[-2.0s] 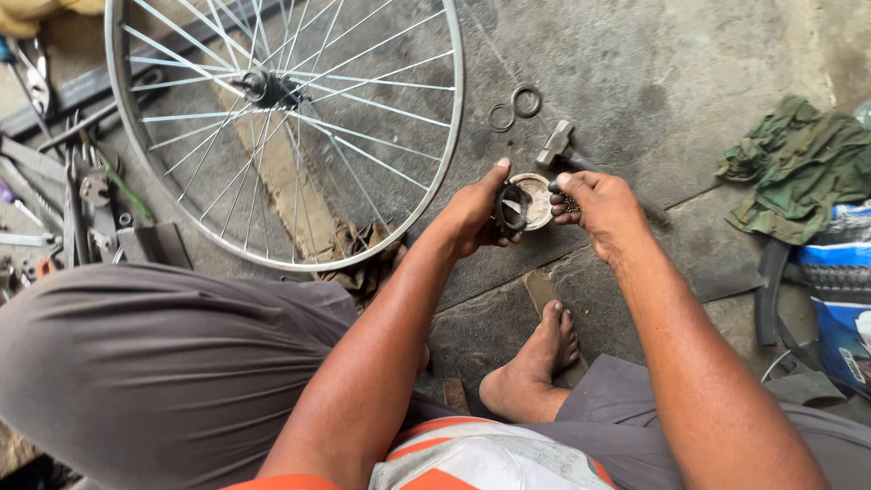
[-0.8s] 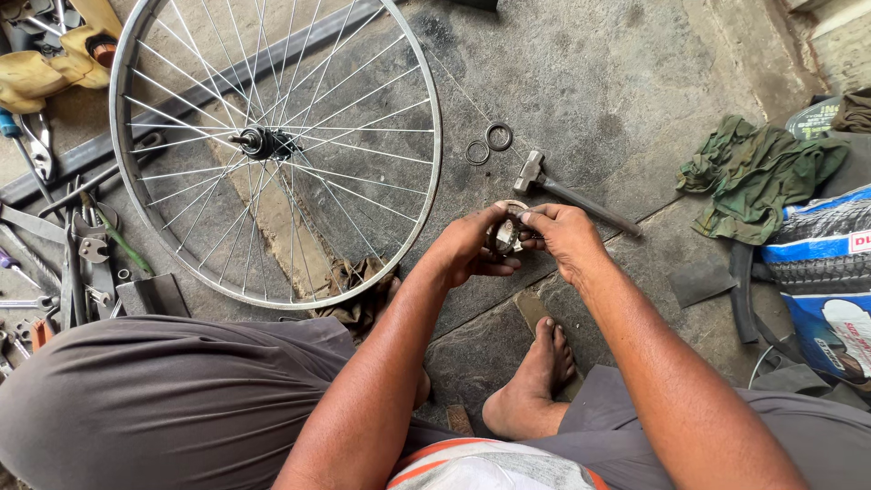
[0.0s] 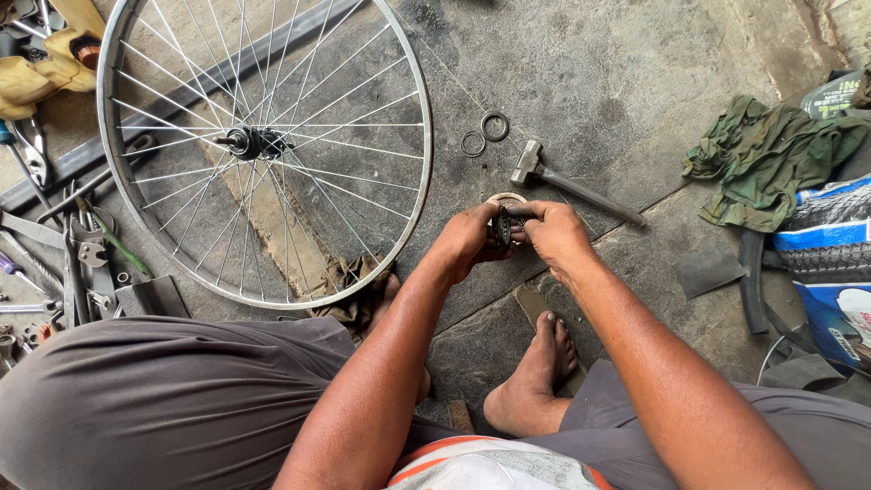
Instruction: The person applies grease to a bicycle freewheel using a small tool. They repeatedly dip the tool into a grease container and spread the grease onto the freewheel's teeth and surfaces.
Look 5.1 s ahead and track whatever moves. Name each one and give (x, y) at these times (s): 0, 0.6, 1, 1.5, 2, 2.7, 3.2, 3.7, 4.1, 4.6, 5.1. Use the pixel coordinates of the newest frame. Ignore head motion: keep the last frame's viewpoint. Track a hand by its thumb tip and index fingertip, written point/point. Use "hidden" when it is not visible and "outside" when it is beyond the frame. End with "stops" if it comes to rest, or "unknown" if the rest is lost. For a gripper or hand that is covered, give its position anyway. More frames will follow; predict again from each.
left hand: (491, 205)/(506, 215) (494, 205)/(508, 219) (494, 205)/(510, 220) (491, 203)/(506, 217) (492, 202)/(505, 217) (486, 194)/(507, 210) (486, 193)/(503, 215) (482, 192)/(504, 212) (485, 193)/(501, 220) (483, 193)/(500, 218) (474, 192)/(501, 218)

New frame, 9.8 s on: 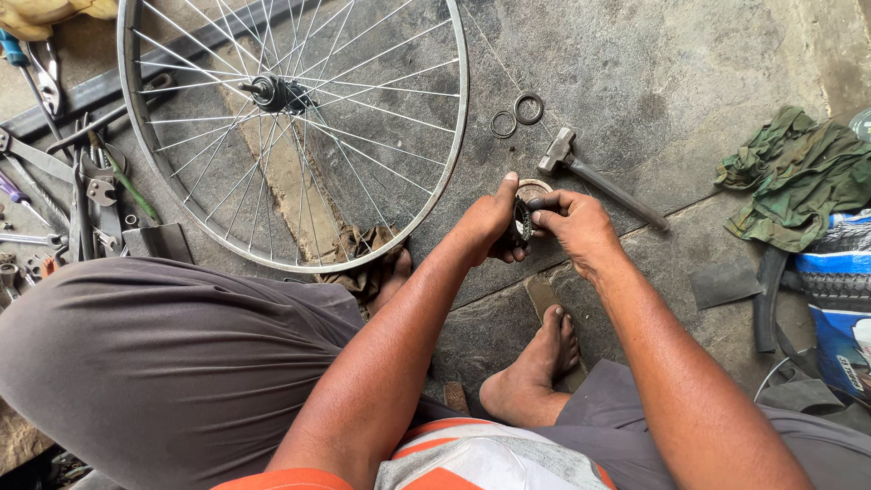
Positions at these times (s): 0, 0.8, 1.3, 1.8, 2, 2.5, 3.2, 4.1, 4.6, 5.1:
left hand: (509, 174)/(523, 225) (518, 171)/(522, 224) (503, 173)/(523, 221) (510, 175)/(527, 225) (511, 175)/(524, 220) (509, 165)/(524, 206) (503, 175)/(520, 217) (512, 185)/(531, 218) stops
right hand: (533, 215)/(530, 204) (529, 219)/(535, 208) (531, 215)/(528, 205) (532, 215)/(530, 203) (534, 217)/(531, 207) (554, 207)/(550, 197) (538, 215)/(532, 206) (535, 222)/(530, 209) stops

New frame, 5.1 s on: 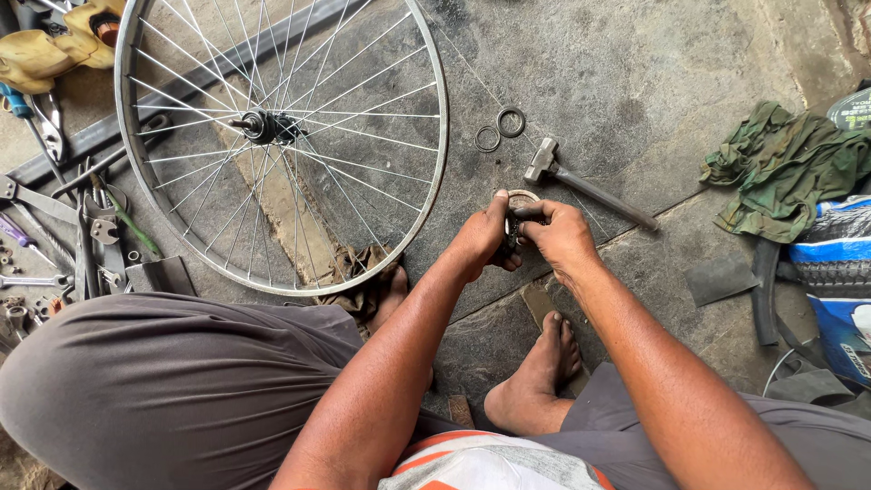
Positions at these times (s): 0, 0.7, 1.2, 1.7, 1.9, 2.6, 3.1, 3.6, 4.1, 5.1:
right hand: (521, 229)/(518, 214) (522, 226)/(516, 210) (522, 221)/(521, 209) (521, 223)/(520, 207) (521, 220)/(518, 205) (523, 219)/(520, 208) (522, 216)/(522, 208) (522, 216)/(524, 205) (532, 213)/(531, 204) (522, 225)/(512, 213)

